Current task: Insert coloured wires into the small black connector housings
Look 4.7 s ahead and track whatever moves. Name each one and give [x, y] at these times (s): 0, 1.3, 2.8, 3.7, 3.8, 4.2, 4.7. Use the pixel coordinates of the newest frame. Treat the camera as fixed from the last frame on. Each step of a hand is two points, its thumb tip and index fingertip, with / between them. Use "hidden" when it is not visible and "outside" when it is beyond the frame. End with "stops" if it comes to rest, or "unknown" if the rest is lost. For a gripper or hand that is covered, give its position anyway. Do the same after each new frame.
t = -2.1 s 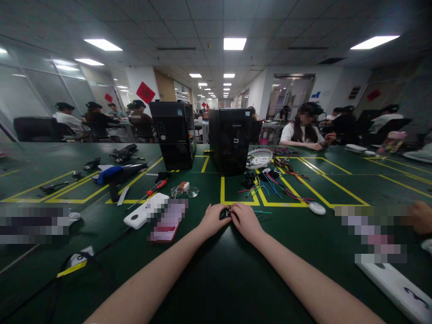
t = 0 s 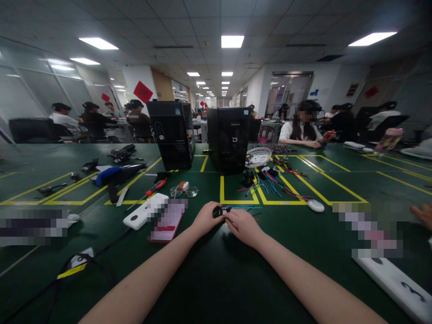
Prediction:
left hand: [224, 216]/[223, 208] [225, 220]/[225, 210] [229, 224]/[231, 214] [221, 213]/[219, 206] stops
right hand: [227, 221]/[223, 219] [234, 212]/[228, 211] [231, 214]/[230, 215] [227, 223]/[225, 224] [226, 226]/[224, 227] [233, 232]/[229, 230] [231, 227]/[228, 225]

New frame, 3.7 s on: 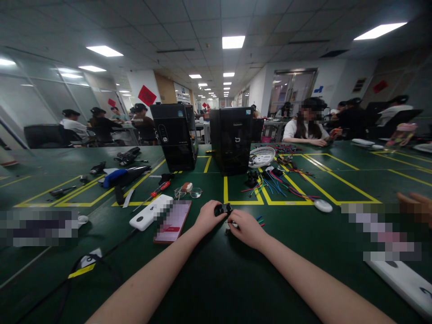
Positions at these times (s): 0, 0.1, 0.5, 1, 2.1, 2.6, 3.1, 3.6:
black connector housing with coloured wires: [223, 210] [224, 210] [225, 211] [226, 211] [312, 208] stops
left hand: [225, 214]/[223, 207] [225, 214]/[223, 206] [226, 214]/[224, 207] [227, 216]/[226, 208] [231, 224]/[236, 210] [231, 224]/[236, 214] stops
right hand: [231, 224]/[229, 225] [230, 228]/[229, 229] [238, 234]/[234, 232] [236, 228]/[233, 226] [309, 210]/[315, 211] [319, 200]/[318, 201] [317, 207]/[312, 202] [318, 208]/[311, 203]

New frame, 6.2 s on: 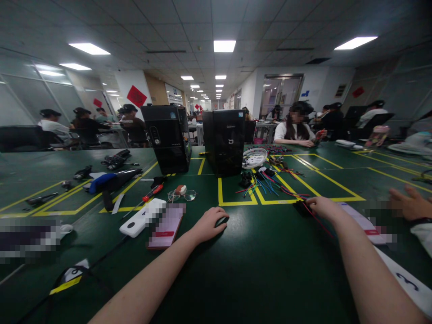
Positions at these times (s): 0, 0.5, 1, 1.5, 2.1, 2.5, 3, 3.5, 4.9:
black connector housing with coloured wires: hidden [304, 207] [304, 208] [303, 207] [231, 225] [226, 222] [225, 222] [219, 218] [219, 218]
left hand: [226, 225]/[230, 218] [226, 225]/[230, 218] [226, 225]/[230, 218] [226, 225]/[230, 217] [230, 234]/[231, 213] [230, 231]/[228, 219] [230, 230]/[228, 219] [224, 223]/[224, 215] [224, 224]/[224, 216]

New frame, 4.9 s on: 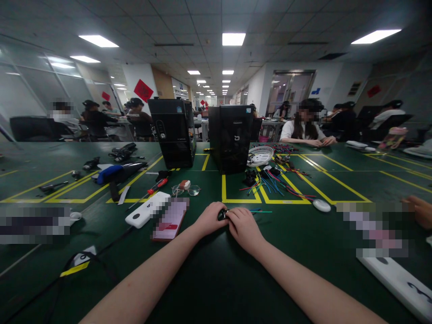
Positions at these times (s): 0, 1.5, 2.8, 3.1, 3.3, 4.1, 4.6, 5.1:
right hand: [231, 222]/[225, 215] [231, 213]/[228, 214] [234, 211]/[231, 212] [230, 224]/[228, 226] [232, 218]/[228, 214] [237, 210]/[233, 211] [229, 222]/[226, 223] [233, 215]/[229, 211]

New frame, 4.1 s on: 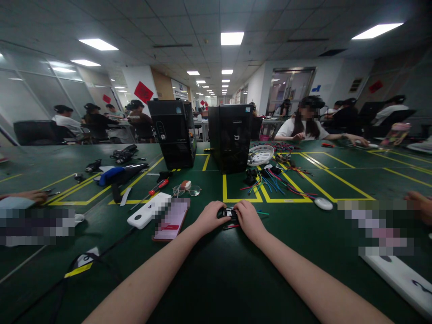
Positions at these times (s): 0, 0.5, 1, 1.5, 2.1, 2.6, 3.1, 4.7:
black connector housing with coloured wires: [227, 214] [224, 212] [228, 215] [228, 215] [224, 209] [226, 211] [226, 211] [309, 207]
right hand: [238, 209]/[234, 211] [230, 222]/[227, 223] [234, 214]/[230, 211] [235, 213]/[233, 213] [230, 219]/[227, 219] [239, 232]/[235, 230] [237, 225]/[233, 225] [315, 198]/[313, 199]

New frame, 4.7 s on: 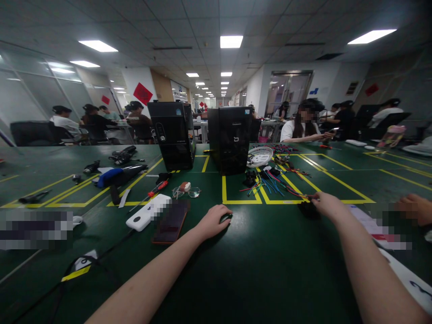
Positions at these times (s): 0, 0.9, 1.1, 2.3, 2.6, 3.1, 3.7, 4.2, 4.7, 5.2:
black connector housing with coloured wires: [308, 209] [307, 207] [306, 207] [307, 208] [307, 208] [307, 208] [307, 209] [309, 209] [303, 206] [233, 219]
left hand: [230, 221]/[235, 214] [230, 220]/[234, 216] [230, 221]/[234, 216] [231, 221]/[234, 216] [230, 221]/[234, 216] [230, 220]/[234, 216] [231, 221]/[234, 216] [230, 221]/[234, 216] [230, 221]/[234, 216] [228, 210]/[231, 211]
right hand: [314, 199]/[312, 200] [310, 202]/[305, 199] [309, 204]/[304, 202] [316, 203]/[312, 200] [316, 203]/[311, 199] [315, 203]/[310, 202] [320, 207]/[314, 205] [321, 208]/[314, 208] [315, 207]/[307, 204] [247, 219]/[236, 215]

